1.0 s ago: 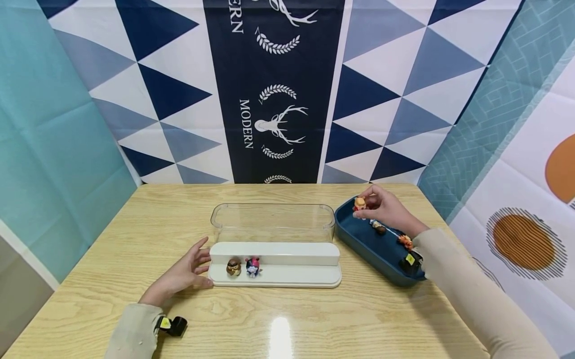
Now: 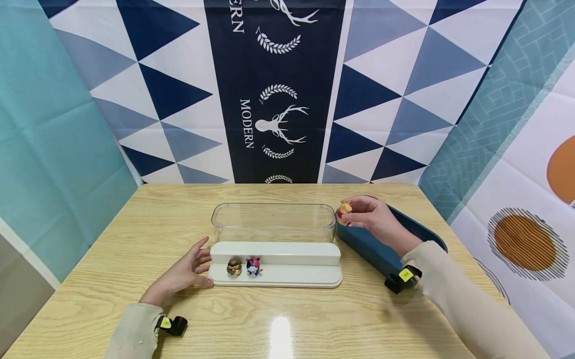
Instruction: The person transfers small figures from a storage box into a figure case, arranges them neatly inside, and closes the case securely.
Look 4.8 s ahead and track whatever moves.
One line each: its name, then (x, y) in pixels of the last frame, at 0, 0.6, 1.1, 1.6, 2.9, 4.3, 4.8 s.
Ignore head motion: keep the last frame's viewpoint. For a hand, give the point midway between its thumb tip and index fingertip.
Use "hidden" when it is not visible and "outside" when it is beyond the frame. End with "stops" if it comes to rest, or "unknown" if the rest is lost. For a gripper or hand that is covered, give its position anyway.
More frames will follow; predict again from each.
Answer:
yellow and red bear figure: (344, 212) (340, 224) (329, 238) (318, 246) (288, 261) (279, 266) (277, 266)
right hand: (352, 210) (348, 221) (339, 237) (327, 244) (298, 262) (286, 274) (284, 270)

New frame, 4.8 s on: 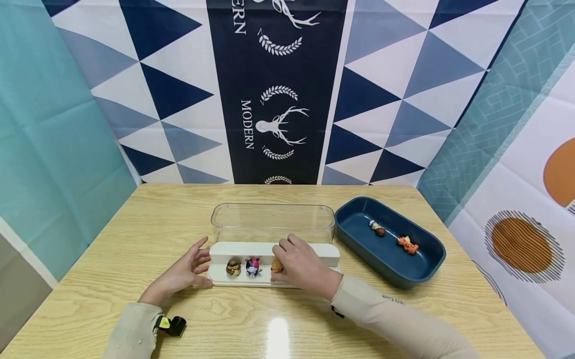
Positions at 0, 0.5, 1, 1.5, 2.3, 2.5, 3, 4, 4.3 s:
right hand: (284, 270) (293, 268) (306, 270) (323, 258) (360, 225) (366, 224) (374, 229) (383, 232) (384, 232)

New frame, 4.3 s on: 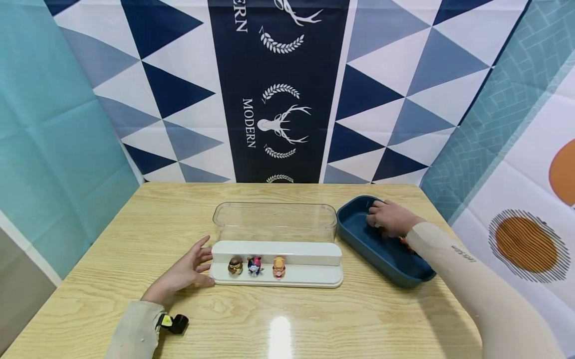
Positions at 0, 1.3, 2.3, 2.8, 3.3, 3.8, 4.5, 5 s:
brown-haired boy figure: hidden (374, 209) (360, 211) (349, 222) (334, 235) (326, 244) (311, 258) (303, 268)
right hand: (386, 231) (379, 197) (366, 207) (355, 219) (341, 232) (332, 243) (318, 257) (309, 266)

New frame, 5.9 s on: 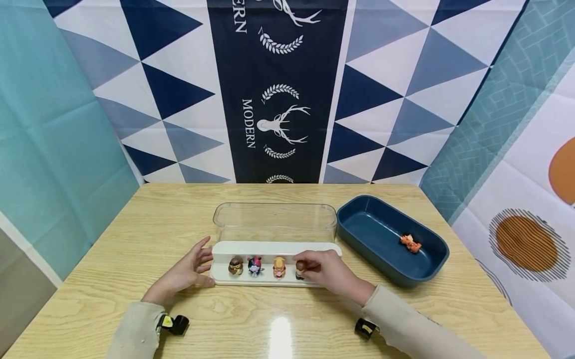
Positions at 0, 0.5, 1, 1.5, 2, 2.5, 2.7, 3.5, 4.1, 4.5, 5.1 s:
orange tiger figure: (411, 243) (411, 243) (411, 243) (411, 243) (411, 243) hidden hidden hidden hidden (400, 235) (401, 226)
right hand: (306, 267) (311, 267) (323, 265) (336, 256) (355, 243) (374, 231) (382, 228) (402, 245) (411, 244) (409, 240) (402, 230)

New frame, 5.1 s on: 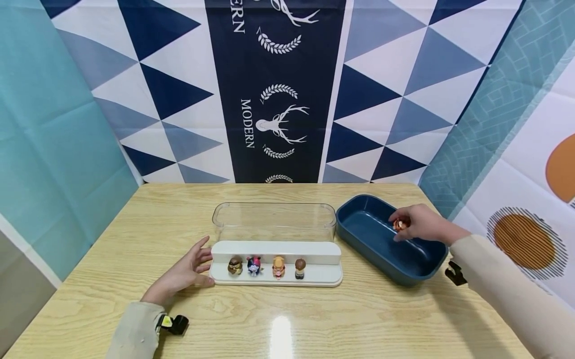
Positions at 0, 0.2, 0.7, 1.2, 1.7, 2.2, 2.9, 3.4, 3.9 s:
orange tiger figure: (400, 225) (396, 223) (386, 220) (371, 226) (357, 237) (346, 245) (330, 261) (319, 267) (318, 269)
right hand: (400, 229) (395, 226) (388, 221) (376, 223) (364, 235) (354, 242) (339, 259) (328, 266) (324, 270)

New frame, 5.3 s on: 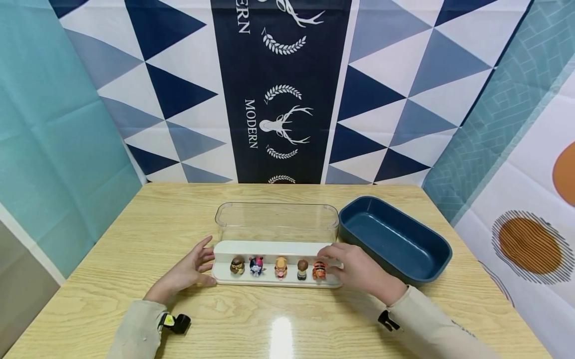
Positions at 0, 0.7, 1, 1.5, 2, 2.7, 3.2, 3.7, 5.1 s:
clear plastic case lid: (277, 221) (277, 221) (277, 221) (277, 221) (277, 221) (276, 221) (274, 219) (275, 211) (275, 235)
right hand: (332, 265) (338, 244) (333, 233) (322, 221) (317, 220) (317, 219) (315, 217) (322, 210) (330, 223)

